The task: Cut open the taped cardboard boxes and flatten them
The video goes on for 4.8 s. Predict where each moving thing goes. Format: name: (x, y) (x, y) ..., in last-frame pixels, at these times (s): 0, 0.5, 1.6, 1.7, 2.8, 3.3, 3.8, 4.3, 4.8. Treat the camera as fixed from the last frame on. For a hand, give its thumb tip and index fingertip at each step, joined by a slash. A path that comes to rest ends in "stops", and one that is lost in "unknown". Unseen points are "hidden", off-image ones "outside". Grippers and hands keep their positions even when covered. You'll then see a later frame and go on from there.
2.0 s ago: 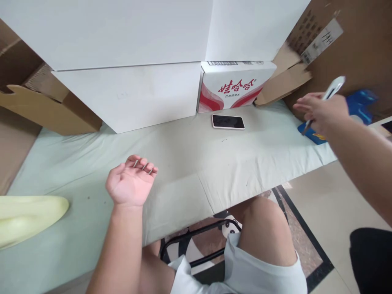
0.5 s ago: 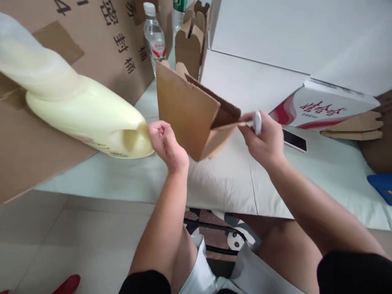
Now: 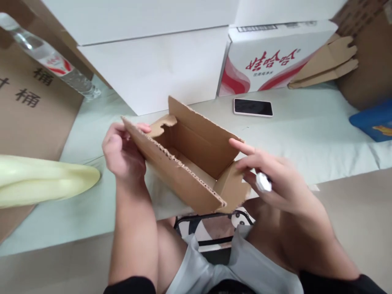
white utility knife: (263, 182) (243, 168) (241, 154) (248, 150) (231, 158) (242, 156) (296, 166) (279, 173) (270, 197)
small brown cardboard box: (190, 159) (197, 160) (206, 139) (210, 145) (204, 156) stops
left hand: (110, 134)/(132, 135) (151, 141)/(124, 126) (180, 160)/(179, 171) (182, 165)/(178, 173) (190, 161)/(204, 150) (190, 158)/(206, 152) (191, 157)/(206, 153) (191, 156)/(203, 152) (190, 156)/(203, 152)
right hand: (243, 174)/(229, 173) (220, 178)/(217, 166) (224, 158)/(214, 147) (227, 154)/(218, 148) (219, 159)/(216, 163) (229, 151)/(224, 157) (319, 139)/(263, 159) (248, 164)/(242, 166) (238, 183)/(232, 190)

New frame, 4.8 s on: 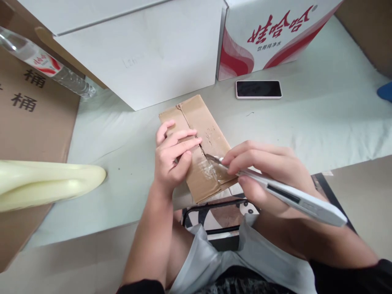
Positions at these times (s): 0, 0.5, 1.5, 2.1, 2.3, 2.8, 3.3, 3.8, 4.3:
white utility knife: (279, 190) (280, 206) (308, 195) (307, 185) (306, 184) (310, 161) (263, 141) (240, 148) (239, 148)
small brown cardboard box: (202, 148) (203, 147) (202, 148) (202, 147) (202, 148) (199, 148) (189, 138) (175, 130) (190, 126)
left hand: (187, 148)/(202, 143) (185, 148)/(202, 142) (186, 148)/(202, 142) (185, 148)/(201, 142) (185, 149)/(201, 142) (181, 148)/(195, 142) (171, 143)/(180, 134) (154, 141)/(154, 127) (165, 146)/(162, 120)
right hand: (240, 176)/(233, 184) (239, 186)/(234, 198) (260, 175)/(256, 189) (255, 164)/(254, 185) (257, 162)/(254, 183) (305, 134)/(292, 165) (244, 131)/(248, 138) (224, 145)/(224, 141) (223, 152)/(230, 140)

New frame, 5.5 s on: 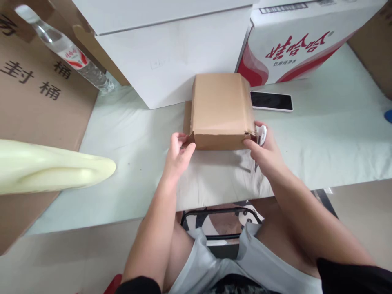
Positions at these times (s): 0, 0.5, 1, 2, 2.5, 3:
white utility knife: (260, 144) (257, 146) (255, 148) (248, 148) (258, 145) (267, 143)
small brown cardboard box: (220, 112) (214, 117) (211, 118) (207, 118) (207, 116) (212, 118)
left hand: (194, 143)/(186, 138) (192, 145)/(183, 137) (188, 142)/(178, 134) (188, 143)/(176, 135) (188, 139)/(169, 133) (175, 139)/(171, 136)

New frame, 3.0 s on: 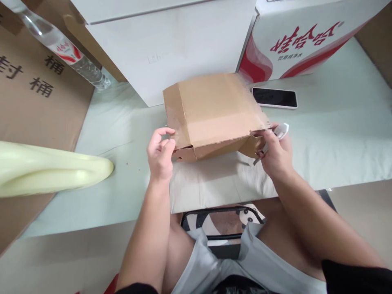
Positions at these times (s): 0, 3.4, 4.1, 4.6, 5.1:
white utility knife: (272, 142) (260, 150) hidden hidden outside
small brown cardboard box: (214, 116) (195, 119) (359, 111) (383, 66) outside
left hand: (175, 138)/(171, 135) (144, 130)/(147, 127) (139, 131)/(149, 133) (157, 132)/(164, 131) (182, 132)/(191, 133)
right hand: (259, 128)/(259, 135) (243, 144)/(249, 148) outside unknown

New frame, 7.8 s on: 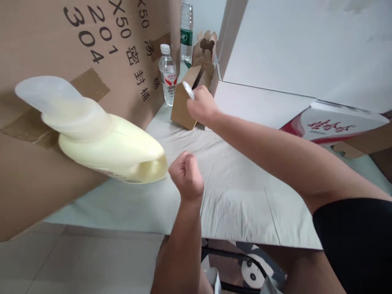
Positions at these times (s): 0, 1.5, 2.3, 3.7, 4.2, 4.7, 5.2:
white utility knife: (189, 91) (370, 265) (328, 227) (325, 227) stops
small brown cardboard box: (190, 98) (294, 194) (284, 173) stops
left hand: (194, 158)/(186, 176) (240, 163)/(238, 158) (242, 167)/(247, 159) (246, 170)/(248, 165) stops
right hand: (192, 102)/(187, 101) (352, 238)/(354, 252) (325, 216)/(307, 210) (321, 216)/(301, 203) (324, 217)/(301, 202) (326, 217)/(300, 203) (327, 216)/(301, 204)

